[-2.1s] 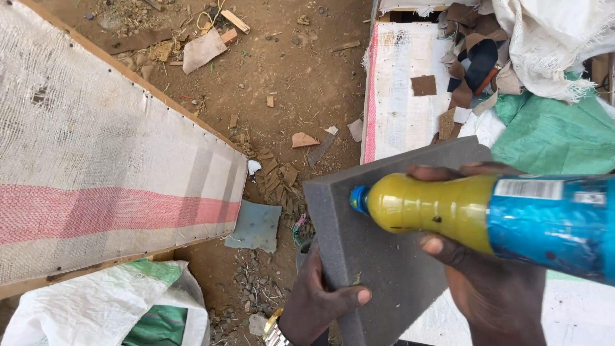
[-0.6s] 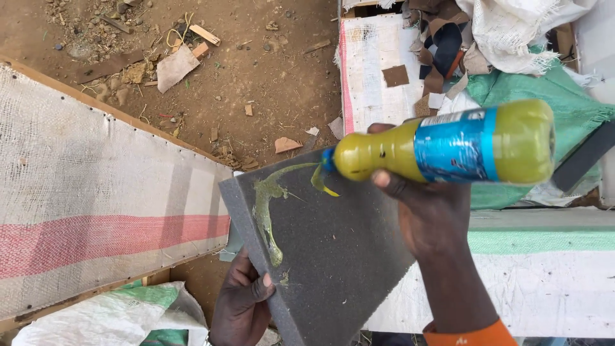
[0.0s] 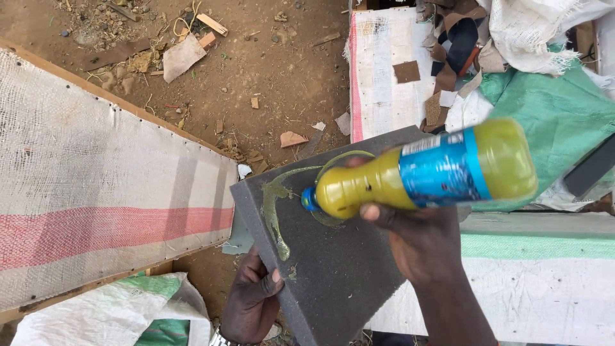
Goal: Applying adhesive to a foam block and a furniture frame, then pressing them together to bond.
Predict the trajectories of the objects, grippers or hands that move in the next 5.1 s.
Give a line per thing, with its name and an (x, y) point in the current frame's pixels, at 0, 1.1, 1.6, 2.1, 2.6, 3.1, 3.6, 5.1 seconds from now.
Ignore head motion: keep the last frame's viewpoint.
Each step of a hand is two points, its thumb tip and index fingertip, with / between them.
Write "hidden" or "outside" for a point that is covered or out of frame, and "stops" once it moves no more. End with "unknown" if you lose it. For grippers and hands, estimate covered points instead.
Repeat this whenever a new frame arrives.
dark grey foam block: (336, 231) (342, 204) (336, 213) (344, 208) (346, 209) (316, 226) (288, 224) (317, 226)
yellow glue bottle with blue label: (423, 175) (476, 285) (461, 183) (447, 243) (474, 261) (543, 230) (551, 204) (473, 116)
left hand: (280, 270)/(274, 231) (292, 232)/(282, 201) (292, 246)/(287, 210) (277, 242)/(276, 218) (269, 242)/(269, 220) (222, 279)/(225, 253) (186, 286)/(189, 271) (229, 282)/(237, 247)
right hand: (363, 214)/(386, 163) (406, 261)/(387, 292) (397, 221)/(420, 167) (396, 280)/(405, 224) (426, 297)/(430, 241) (498, 252)/(503, 217) (509, 216)/(522, 198) (445, 128)/(462, 111)

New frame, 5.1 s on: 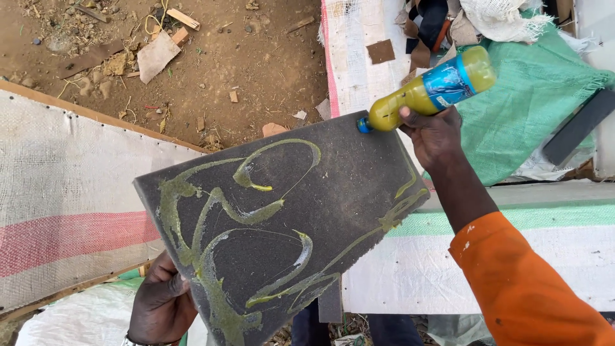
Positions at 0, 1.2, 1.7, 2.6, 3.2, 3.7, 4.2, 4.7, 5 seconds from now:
dark grey foam block: (279, 216) (290, 208) (290, 202) (278, 204) (274, 212) (266, 218) (258, 209) (254, 207) (267, 200)
yellow glue bottle with blue label: (430, 93) (471, 148) (391, 192) (440, 149) (390, 104) (353, 102) (419, 108) (421, 173) (400, 207)
left hand: (188, 278)/(199, 243) (207, 264)/(212, 224) (216, 242)/(220, 202) (206, 248)/(211, 211) (218, 256)/(224, 220) (223, 250)/(230, 218) (188, 263)/(198, 235) (184, 258)/(191, 222) (204, 249)/(203, 213)
right hand: (403, 108)/(420, 88) (441, 160)/(457, 146) (352, 227)/(363, 173) (408, 162)/(422, 145) (357, 123)/(380, 97) (309, 134)/(326, 92) (386, 125)/(408, 103) (395, 191)/(406, 173) (371, 229)/(380, 198)

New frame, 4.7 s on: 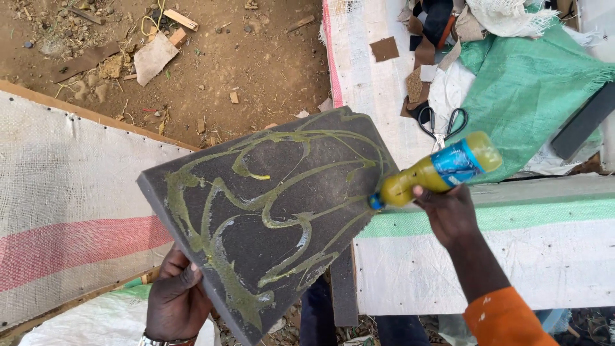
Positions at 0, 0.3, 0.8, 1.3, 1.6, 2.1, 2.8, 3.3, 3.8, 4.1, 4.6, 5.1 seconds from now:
dark grey foam block: (269, 211) (280, 202) (291, 192) (280, 121) (244, 116) (203, 100) outside outside outside outside outside outside
yellow glue bottle with blue label: (439, 172) (425, 207) (449, 225) (417, 115) (312, 103) (247, 65) outside outside outside outside outside outside
left hand: (200, 267)/(204, 229) (221, 257)/(217, 218) (253, 250)/(242, 210) (231, 160)/(221, 116) (163, 112)/(178, 84) (100, 68)/(124, 50) outside outside outside outside outside outside
right hand: (413, 191)/(422, 172) (395, 231)/(402, 198) (414, 253)/(414, 203) (369, 139)/(391, 96) (273, 112)/(300, 90) (211, 77)/(244, 64) outside outside outside outside outside outside

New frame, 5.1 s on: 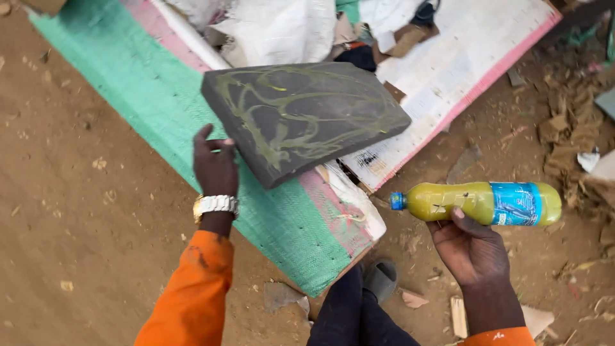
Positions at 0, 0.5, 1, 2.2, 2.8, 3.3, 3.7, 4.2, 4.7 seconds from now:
yellow glue bottle with blue label: (478, 204) (448, 273) (423, 265) (404, 238) (394, 229) (390, 214) (390, 214) (367, 239) (350, 253)
left hand: (230, 141)/(211, 125) (394, 204)/(399, 186) (398, 205)/(386, 196) (398, 200)/(385, 198) (398, 204)/(387, 203) (398, 200)/(384, 201) (399, 200)/(387, 202) (407, 202)/(391, 204) (406, 204)/(393, 206)
right hand: (452, 210)/(464, 190) (432, 271)/(444, 262) (409, 260)/(423, 257) (398, 230)/(405, 232) (390, 221)/(394, 223) (386, 206)/(387, 210) (386, 206)/(389, 210) (364, 232)/(365, 236) (346, 248)/(347, 250)

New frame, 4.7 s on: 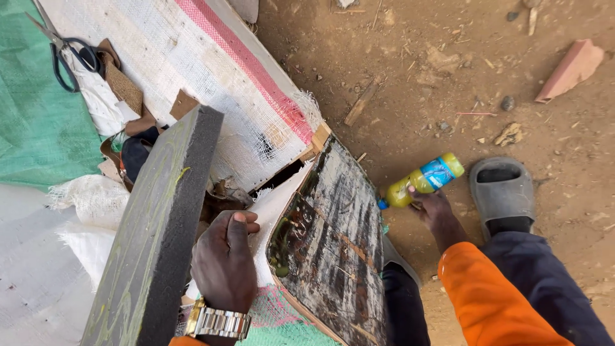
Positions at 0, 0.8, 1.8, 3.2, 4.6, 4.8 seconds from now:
yellow glue bottle with blue label: (423, 181) (427, 208) (454, 261) (399, 262) (414, 203) (419, 221)
left hand: (237, 215)/(256, 216) (233, 221)/(251, 224) (231, 214)/(240, 235) stops
right hand: (410, 187)/(419, 181) (415, 216)/(424, 204) (435, 277)/(445, 260) (371, 296)/(381, 242) (392, 220)/(403, 201) (393, 235)/(408, 212)

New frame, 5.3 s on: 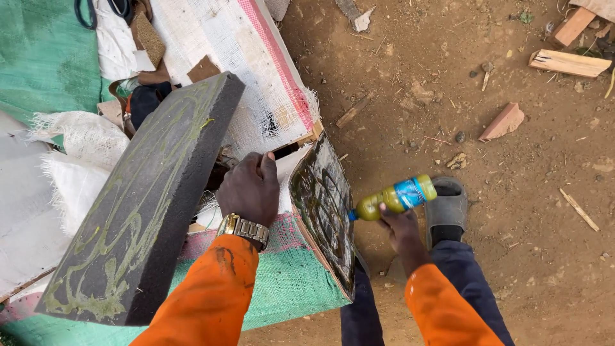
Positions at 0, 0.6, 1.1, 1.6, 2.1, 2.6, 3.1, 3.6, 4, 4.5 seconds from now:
yellow glue bottle with blue label: (394, 199) (380, 163) (366, 130) (385, 173) (373, 137) (366, 125) (363, 129) (362, 125) (374, 165) (393, 198)
left hand: (268, 156)/(266, 171) (270, 158)/(271, 172) (269, 158)/(274, 170) (269, 158)/(278, 170) (274, 154)/(278, 166) (271, 158)/(275, 164) (268, 159)/(272, 164) (266, 155)/(268, 165) stops
right hand: (376, 203)/(387, 197) (364, 164)/(374, 160) (352, 137)/(363, 133) (372, 172)/(379, 171) (359, 138)/(369, 137) (353, 131)/(360, 127) (352, 131)/(357, 123) (349, 132)/(357, 124) (361, 182)/(366, 157) (370, 221)/(372, 185)

